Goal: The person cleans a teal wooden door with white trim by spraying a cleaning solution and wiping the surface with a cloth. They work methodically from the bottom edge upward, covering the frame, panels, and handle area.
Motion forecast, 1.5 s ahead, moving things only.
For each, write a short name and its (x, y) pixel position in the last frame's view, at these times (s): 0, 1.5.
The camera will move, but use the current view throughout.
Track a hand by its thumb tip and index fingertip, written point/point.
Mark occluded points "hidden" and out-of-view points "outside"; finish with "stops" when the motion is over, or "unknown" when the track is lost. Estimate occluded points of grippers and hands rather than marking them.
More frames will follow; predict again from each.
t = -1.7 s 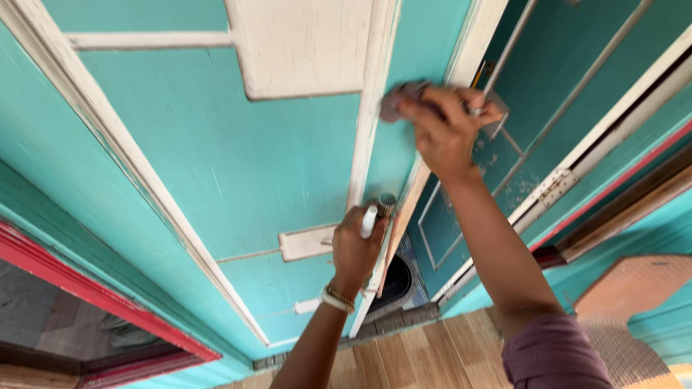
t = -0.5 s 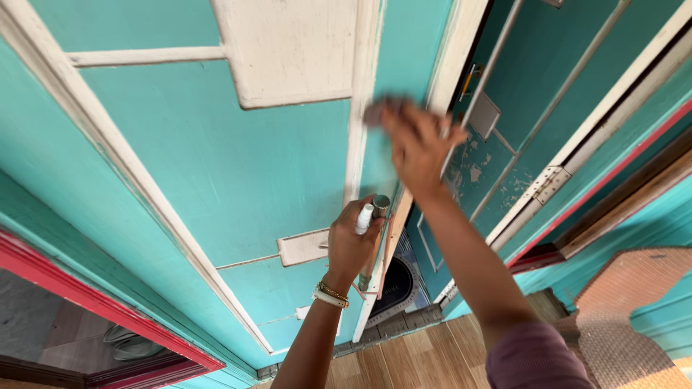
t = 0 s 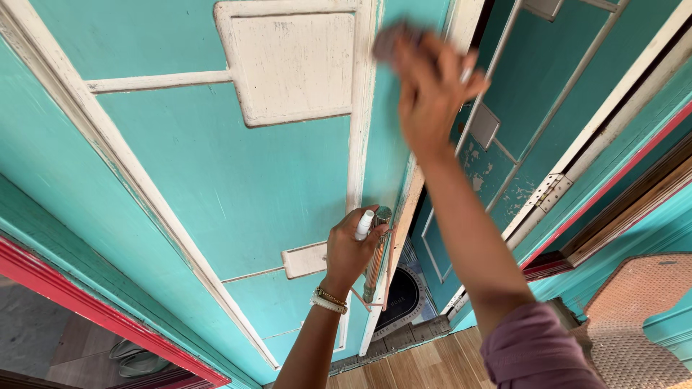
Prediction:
purple-gray cloth: (398, 42) (393, 164)
right hand: (409, 78)/(397, 61) (404, 162)/(398, 157)

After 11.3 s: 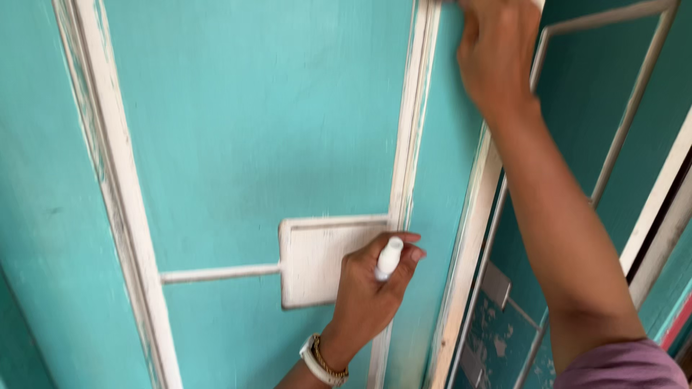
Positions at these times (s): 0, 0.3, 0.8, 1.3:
purple-gray cloth: hidden (415, 191) (413, 349) (397, 373)
small white spray bottle: (388, 259) (372, 285) outside outside
left hand: (417, 252)/(418, 240) (391, 283)/(370, 255) outside/(378, 361) outside/(377, 372)
right hand: (477, 9)/(459, 2) (447, 205)/(420, 184) (427, 349)/(402, 338) (409, 368)/(393, 352)

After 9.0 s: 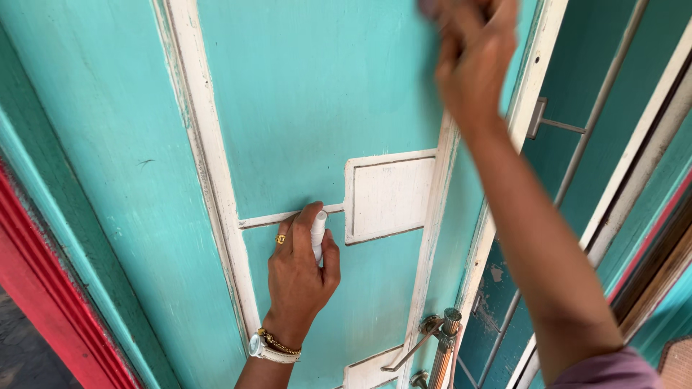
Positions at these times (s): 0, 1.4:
purple-gray cloth: (430, 9) (412, 150)
right hand: (445, 41)/(429, 14) (423, 153)/(412, 138)

